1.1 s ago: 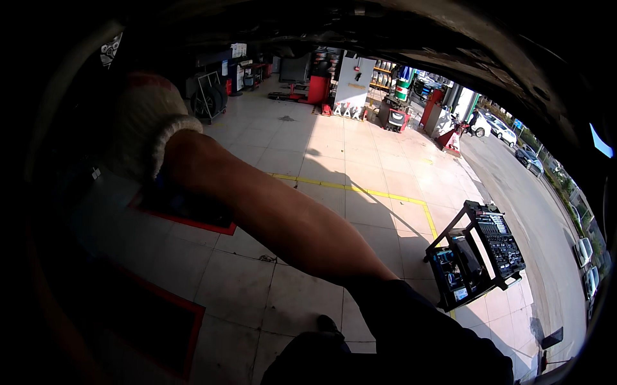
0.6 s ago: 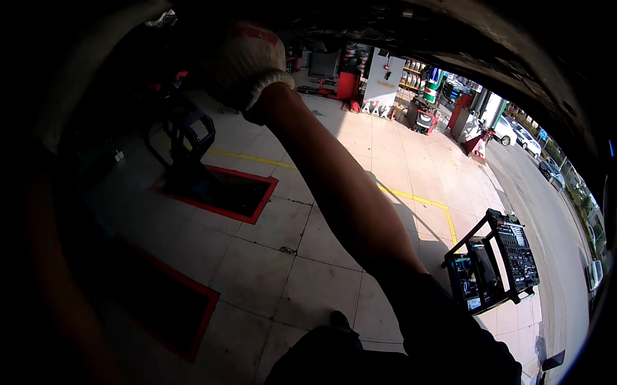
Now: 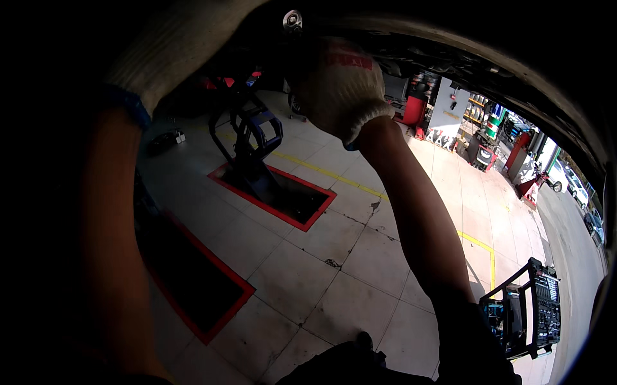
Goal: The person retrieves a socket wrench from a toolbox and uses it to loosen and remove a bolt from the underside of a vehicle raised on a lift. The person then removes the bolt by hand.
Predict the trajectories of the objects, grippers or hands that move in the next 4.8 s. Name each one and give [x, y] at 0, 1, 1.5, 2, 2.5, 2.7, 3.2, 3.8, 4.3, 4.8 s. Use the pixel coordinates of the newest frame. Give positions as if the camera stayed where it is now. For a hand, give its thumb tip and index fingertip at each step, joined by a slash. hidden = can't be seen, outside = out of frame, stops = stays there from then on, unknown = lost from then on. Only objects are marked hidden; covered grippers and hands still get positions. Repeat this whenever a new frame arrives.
chrome ratchet socket wrench: [293, 25] [298, 27] [296, 13] [320, 4] [321, 10] [298, 23] [298, 18] [294, 20] [305, 20] [279, 28]
left hand: outside/[270, 0] outside outside/[270, 2] outside/[248, 10] outside/[246, 8] outside/[257, 4] outside/[250, 4] outside outside outside
right hand: [282, 98]/[268, 59] [268, 46]/[276, 31] [272, 39]/[276, 24] [288, 47]/[286, 28] [283, 33]/[278, 15] [269, 24]/[282, 3] [271, 26]/[280, 8] [269, 25]/[279, 12] [263, 30]/[279, 25] [262, 35]/[281, 13]

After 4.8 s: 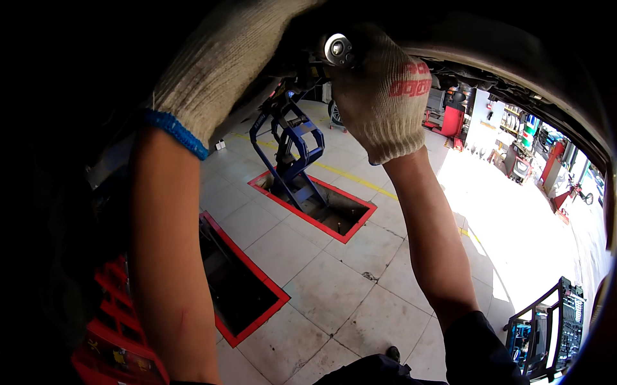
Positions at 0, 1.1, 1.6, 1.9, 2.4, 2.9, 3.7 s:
chrome ratchet socket wrench: [339, 51] [365, 47] [363, 51] [344, 59] [424, 141] [475, 227] [453, 204]
black wired sensor with bracket: hidden hidden hidden hidden [290, 93] [357, 183] [361, 188]
left hand: outside/[345, 1] outside outside/[319, 10] outside/[333, 5] outside [332, 164]/[366, 163] [390, 211]/[374, 169]
right hand: [322, 57]/[340, 35] [328, 54]/[329, 44] [321, 54]/[328, 44] [326, 54]/[341, 39] [372, 105]/[391, 69] [421, 208]/[424, 184] [423, 216]/[415, 195]

